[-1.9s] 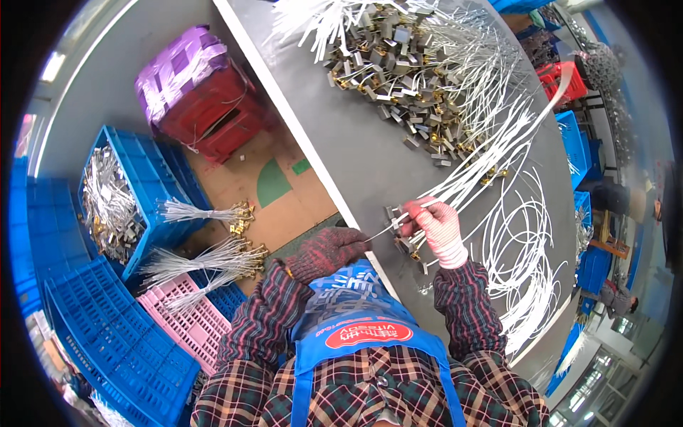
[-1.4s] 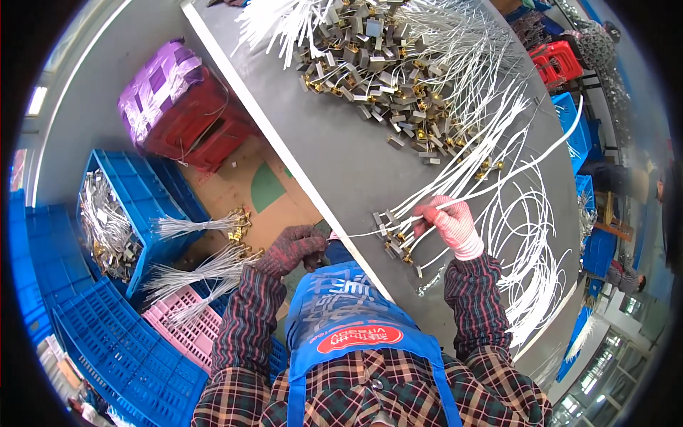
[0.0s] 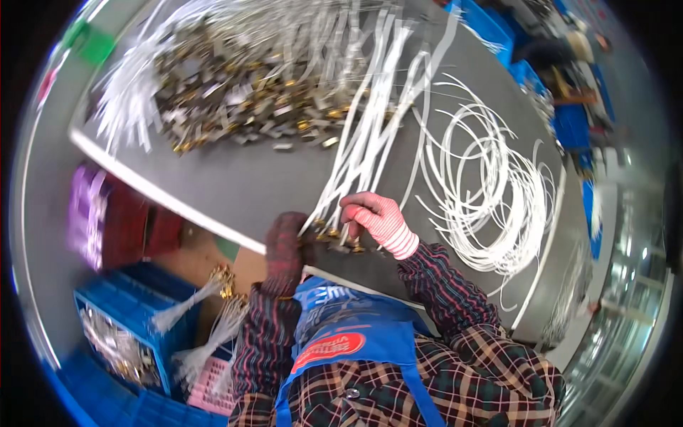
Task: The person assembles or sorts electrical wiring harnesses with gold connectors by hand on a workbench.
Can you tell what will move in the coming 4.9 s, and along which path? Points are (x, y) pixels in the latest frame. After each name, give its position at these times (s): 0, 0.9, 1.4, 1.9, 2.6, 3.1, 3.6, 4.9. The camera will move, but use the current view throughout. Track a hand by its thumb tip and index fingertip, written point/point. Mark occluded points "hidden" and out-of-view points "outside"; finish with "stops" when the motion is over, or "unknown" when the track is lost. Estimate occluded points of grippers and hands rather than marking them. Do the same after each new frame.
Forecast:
single white sleeve tube: (371, 133) (360, 111) hidden hidden hidden hidden hidden hidden
bunch of white sleeve tubes: (443, 133) (443, 133) (470, 130) (482, 149) (502, 179) (448, 167) (452, 188) (406, 125)
thin metal wire with gold connector: hidden hidden hidden hidden hidden (306, 13) (290, 82) (299, 245)
left hand: (296, 215)/(307, 225) (322, 225)/(308, 204) (404, 208)/(406, 185) (385, 192)/(385, 187) (278, 84)/(265, 67) (275, 68)/(267, 71) (288, 158)/(293, 149) (281, 354)/(282, 352)
right hand: (359, 208)/(351, 206) (451, 242)/(456, 238) (418, 213)/(422, 205) (410, 185)/(396, 171) (428, 181)/(428, 177) (386, 272)/(378, 277) (386, 274)/(379, 278) (310, 195)/(302, 194)

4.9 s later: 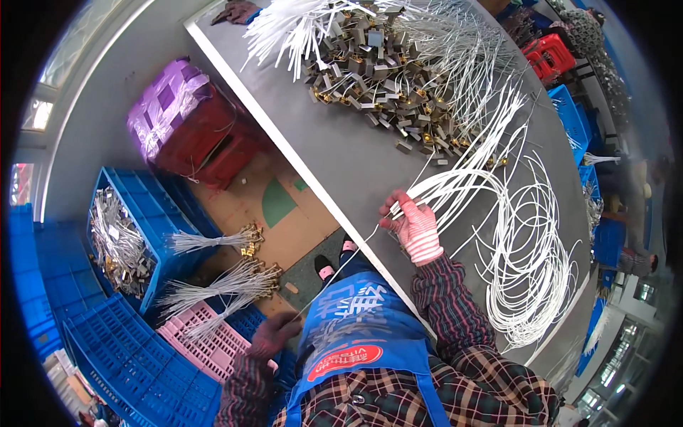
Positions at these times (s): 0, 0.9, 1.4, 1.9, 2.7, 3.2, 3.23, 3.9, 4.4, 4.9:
bunch of white sleeve tubes: (486, 176) (520, 175) (515, 177) (525, 199) (498, 175) (494, 162) (493, 161) (477, 150) (521, 171) (519, 176)
thin metal wire with gold connector: (374, 234) (373, 236) (380, 248) (442, 220) hidden hidden hidden hidden hidden hidden
thin metal wire with gold connector: hidden hidden hidden hidden hidden (419, 103) (416, 110) (360, 231) (377, 224) (378, 222)
left hand: (298, 330)/(296, 329) (290, 310)/(292, 311) (312, 298)/(315, 302) (382, 255)/(383, 256) (426, 189)/(415, 162) (403, 151)/(396, 156) (400, 159)/(396, 165) (283, 331)/(282, 332) (299, 297)/(302, 301) (296, 297)/(298, 300)
right hand: (408, 195)/(397, 192) (459, 168)/(450, 165) (446, 208)/(439, 204) (470, 204)/(459, 201) (451, 218)/(443, 226) (439, 171)/(427, 170) (434, 168)/(422, 167) (408, 180)/(394, 183) (458, 159)/(445, 156) (461, 161)/(451, 157)

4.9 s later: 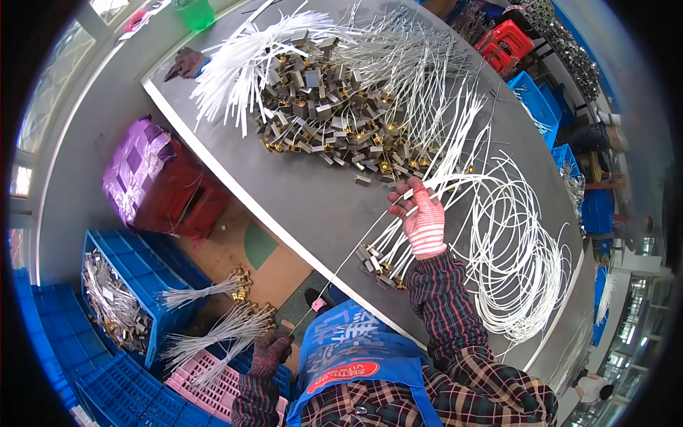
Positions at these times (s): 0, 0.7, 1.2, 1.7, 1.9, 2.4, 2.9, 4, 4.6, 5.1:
bunch of white sleeve tubes: (489, 179) (475, 184) (490, 180) (464, 180) (470, 172) (449, 164) (448, 173) (451, 163) (458, 143) (470, 157)
thin metal wire with gold connector: (348, 259) (396, 236) (432, 200) hidden hidden hidden hidden hidden hidden hidden
thin metal wire with gold connector: hidden hidden hidden hidden (393, 90) (382, 165) (347, 249) (349, 260) (337, 275) (327, 281)
left hand: (286, 339)/(290, 340) (341, 286)/(345, 291) (361, 264)/(363, 271) (399, 143)/(385, 129) (390, 129)/(379, 124) (362, 238)/(366, 242) (291, 354)/(288, 354) (301, 323)/(305, 327) (309, 319)/(311, 319) (306, 314)/(300, 306)
right hand: (420, 184)/(410, 181) (409, 224)/(400, 224) (427, 211)/(417, 211) (410, 242)/(401, 248) (413, 221)/(404, 223) (388, 199)/(370, 202) (373, 215)/(364, 216) (392, 208)/(381, 209) (382, 220)/(378, 223) (397, 220)/(391, 218)

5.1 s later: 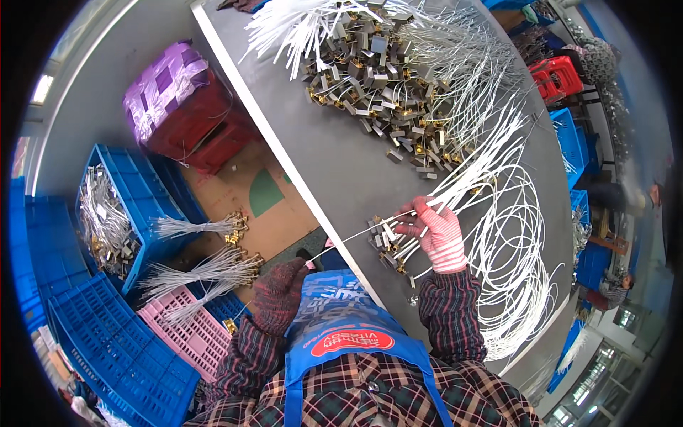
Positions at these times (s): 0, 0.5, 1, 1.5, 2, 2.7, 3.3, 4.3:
bunch of white sleeve tubes: (507, 168) (523, 187) (518, 192) (517, 188) (513, 182) (509, 189) (495, 202) (504, 194)
thin metal wire with gold connector: (336, 244) (343, 256) (352, 263) (377, 260) (375, 247) (371, 249) (364, 257) (373, 252)
left hand: (305, 272)/(302, 262) (314, 281)/(313, 271) (317, 286)/(320, 289) (331, 295)/(336, 301) (342, 271)/(346, 272) (341, 272)/(345, 280) (330, 278)/(335, 285) (332, 282)/(334, 290)
right hand: (422, 203)/(416, 200) (434, 214)/(426, 208) (427, 220)/(417, 209) (429, 225)/(419, 216) (426, 214)/(417, 206) (414, 218)/(404, 215) (401, 241)/(396, 233) (435, 216)/(424, 209)

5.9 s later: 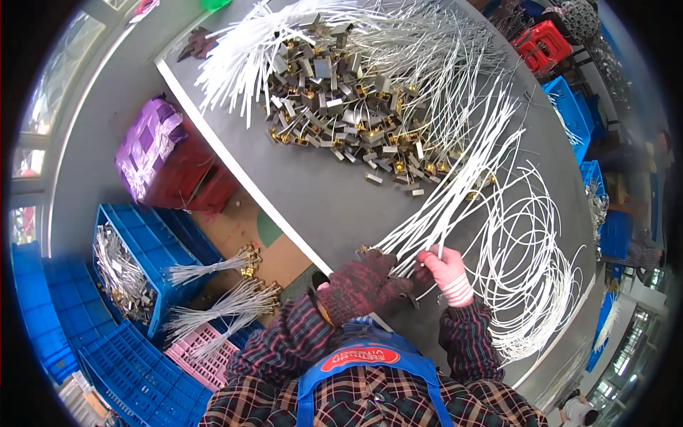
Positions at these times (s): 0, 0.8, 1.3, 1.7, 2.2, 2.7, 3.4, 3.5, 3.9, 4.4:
bunch of white sleeve tubes: (470, 194) (465, 170) (465, 176) (436, 143) (447, 153) (429, 166) (412, 181) (422, 176) (464, 180) (439, 178)
thin metal wire with gold connector: hidden (401, 106) (362, 158) (367, 165) (365, 166) (354, 182) (314, 280) (317, 276) (321, 271) (325, 270)
thin metal wire with gold connector: hidden (396, 107) (357, 157) (360, 160) (359, 162) (349, 166) stops
left hand: (401, 270)/(394, 249) (402, 161)/(388, 147) (370, 229)/(362, 227) (355, 244)/(342, 216) (352, 237)/(345, 225) (323, 259)/(321, 252) (267, 352)/(269, 349) (273, 339)/(276, 338) (269, 333)/(272, 338) (280, 331)/(286, 332)
right hand: (422, 252)/(418, 259) (418, 213)/(408, 212) (406, 226)/(398, 228) (373, 222)/(368, 223) (377, 221)/(371, 219) (346, 236)/(337, 234) (336, 234)/(329, 234) (346, 228)/(339, 228) (394, 195)/(384, 189) (361, 236)/(352, 228)

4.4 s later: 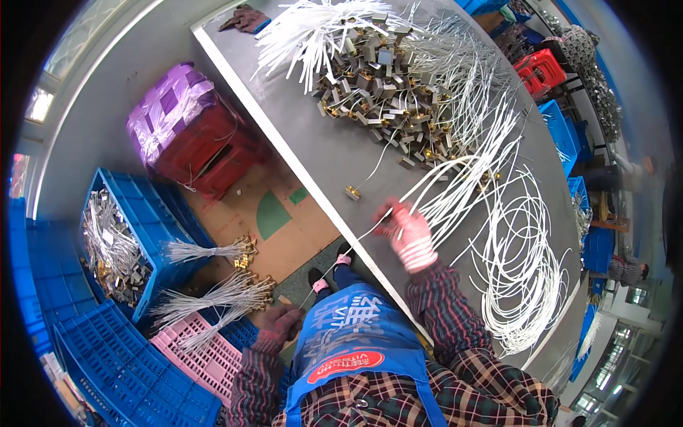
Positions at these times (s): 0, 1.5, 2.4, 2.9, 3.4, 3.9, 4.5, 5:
bunch of white sleeve tubes: (470, 158) (491, 169) (479, 150) (438, 155) (428, 173) (456, 166) (478, 157) (485, 171)
thin metal wire with gold connector: (357, 241) (458, 193) hidden hidden hidden hidden hidden hidden
thin metal wire with gold connector: (385, 148) (385, 148) (384, 147) (381, 173) (351, 256) (348, 255) (346, 254) (350, 271)
left hand: (298, 311)/(302, 313) (402, 217)/(402, 215) (367, 204)/(367, 200) (368, 246)/(375, 257) (296, 354)/(298, 357) (293, 333)/(295, 332) (282, 338)/(286, 338) (283, 345)/(288, 345)
right hand: (402, 204)/(389, 201) (426, 217)/(419, 220) (427, 195)/(415, 195) (374, 217)/(365, 220) (369, 223)/(360, 225) (390, 204)/(382, 203) (420, 181)/(411, 179) (425, 196)/(415, 196)

